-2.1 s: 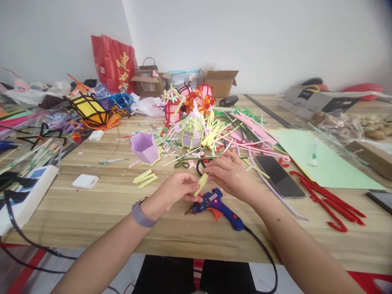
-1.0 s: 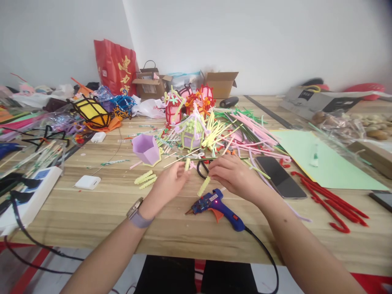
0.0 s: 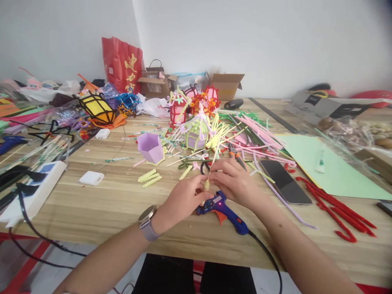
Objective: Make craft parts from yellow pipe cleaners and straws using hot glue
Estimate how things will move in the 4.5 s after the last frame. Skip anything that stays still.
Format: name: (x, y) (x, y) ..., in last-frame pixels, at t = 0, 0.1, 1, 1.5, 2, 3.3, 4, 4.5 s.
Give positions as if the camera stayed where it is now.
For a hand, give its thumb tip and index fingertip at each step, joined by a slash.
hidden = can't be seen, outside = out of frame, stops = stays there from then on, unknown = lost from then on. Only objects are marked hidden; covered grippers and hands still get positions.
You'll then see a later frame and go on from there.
blue hot glue gun: (220, 207) (220, 207) (220, 207) (217, 206) (238, 165) (238, 172) stops
yellow pipe cleaner coil on a stick: (207, 185) (206, 183) (197, 168) (187, 161) (189, 163) (206, 180) (212, 181) (197, 170)
left hand: (211, 192)/(213, 182) (209, 190)/(212, 184) (201, 170)/(200, 169) (191, 162)/(191, 159) (194, 164)/(191, 163) (210, 184)/(208, 177) (213, 184)/(213, 183) (199, 174)/(199, 168)
right hand: (214, 178)/(209, 181) (212, 179)/(207, 182) (216, 180)/(224, 188) (222, 214)/(231, 219) (228, 175)/(226, 182) (220, 179)/(220, 178) (222, 180)/(224, 179) (233, 172)/(228, 188)

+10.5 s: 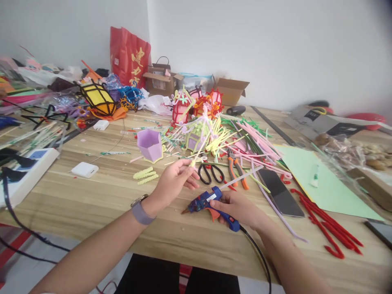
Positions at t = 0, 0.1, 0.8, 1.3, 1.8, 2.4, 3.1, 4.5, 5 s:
yellow pipe cleaner coil on a stick: (193, 163) (195, 165) (203, 178) (204, 182) (205, 186) (208, 188) (207, 186) (210, 188) (213, 192)
left hand: (196, 166)/(194, 164) (198, 169)/(197, 169) (205, 181)/(203, 188) (203, 184)/(205, 189) (197, 190)/(200, 192) (202, 188)/(198, 197) (201, 184)/(197, 192) (204, 189)/(202, 191) (204, 196)/(206, 195)
right hand: (206, 202)/(212, 209) (206, 201)/(218, 210) (216, 179)/(210, 177) (212, 182)/(211, 186) (212, 181)/(209, 186) (217, 184)/(214, 190) (216, 186)/(214, 191) (217, 190)/(222, 187) (219, 192)/(222, 184)

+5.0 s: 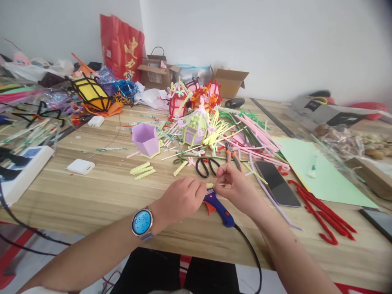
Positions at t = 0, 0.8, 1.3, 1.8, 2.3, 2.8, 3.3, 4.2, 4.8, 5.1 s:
yellow pipe cleaner coil on a stick: (209, 185) (207, 180) (199, 168) (200, 167) (197, 164) (188, 157) (204, 173) (213, 178) stops
short yellow pipe cleaner coil: (145, 174) (145, 174) (145, 174) (145, 174) (145, 174) (145, 174) (145, 174) (206, 184) stops
left hand: (201, 189)/(203, 188) (201, 181)/(201, 184) (193, 171)/(191, 182) (198, 167)/(200, 179) (197, 163)/(199, 173) (187, 158)/(192, 166) (203, 177)/(198, 180) (219, 184)/(211, 183) (216, 186)/(213, 187) (220, 186)/(213, 189)
right hand: (216, 185)/(219, 177) (214, 181)/(214, 177) (229, 167)/(224, 171) (216, 167)/(215, 167) (203, 171)/(206, 186) (226, 157)/(225, 162) (220, 162)/(215, 162) (219, 157)/(215, 165) stops

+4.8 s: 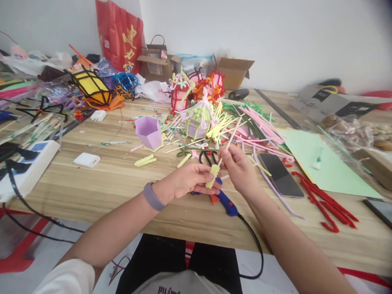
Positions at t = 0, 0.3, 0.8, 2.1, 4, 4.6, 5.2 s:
orange-handled pliers: (237, 145) (237, 145) (237, 145) (250, 149) (203, 157) (201, 161) (201, 162)
yellow pipe cleaner coil on a stick: (216, 171) (216, 171) (185, 142) (194, 147) hidden (183, 145) (185, 156)
short yellow pipe cleaner coil: (211, 176) (211, 177) (182, 141) (190, 147) hidden (180, 147) (182, 158)
left hand: (221, 177)/(217, 179) (225, 177)/(218, 180) (189, 139)/(189, 142) (199, 148)/(198, 153) unknown
right hand: (222, 148)/(219, 159) (221, 149)/(218, 159) (228, 174)/(231, 181) (244, 143)/(247, 147) (214, 180)/(202, 147) (209, 182)/(200, 151) (232, 187)/(209, 153)

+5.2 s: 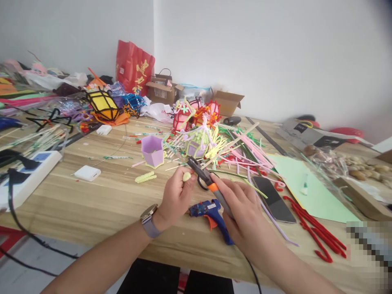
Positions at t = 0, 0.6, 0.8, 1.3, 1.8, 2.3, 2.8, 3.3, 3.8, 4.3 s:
orange-handled pliers: (209, 184) (215, 187) (214, 184) (239, 207) (245, 211) (243, 184) (236, 180) (231, 177) stops
yellow pipe cleaner coil on a stick: (187, 176) (190, 179) (191, 173) (208, 177) (210, 179) (189, 174) (174, 169) (160, 164) (206, 186) (207, 185)
short yellow pipe cleaner coil: (185, 177) (187, 181) (188, 175) (188, 176) (187, 176) (186, 177) (171, 170) (157, 163) (202, 185) (203, 184)
left hand: (194, 174)/(194, 178) (195, 177)/(196, 178) (196, 174)/(196, 180) (211, 183)/(207, 189) (215, 186)/(210, 190) (193, 169)/(194, 179) (144, 173)/(146, 177) (159, 169)/(163, 172) (214, 181)/(215, 182) (214, 180)/(210, 188)
right hand: (230, 208)/(210, 175) (230, 212)/(212, 178) (223, 208)/(213, 178) (230, 219)/(226, 209) (233, 220)/(229, 211) (233, 183)/(230, 178) unknown

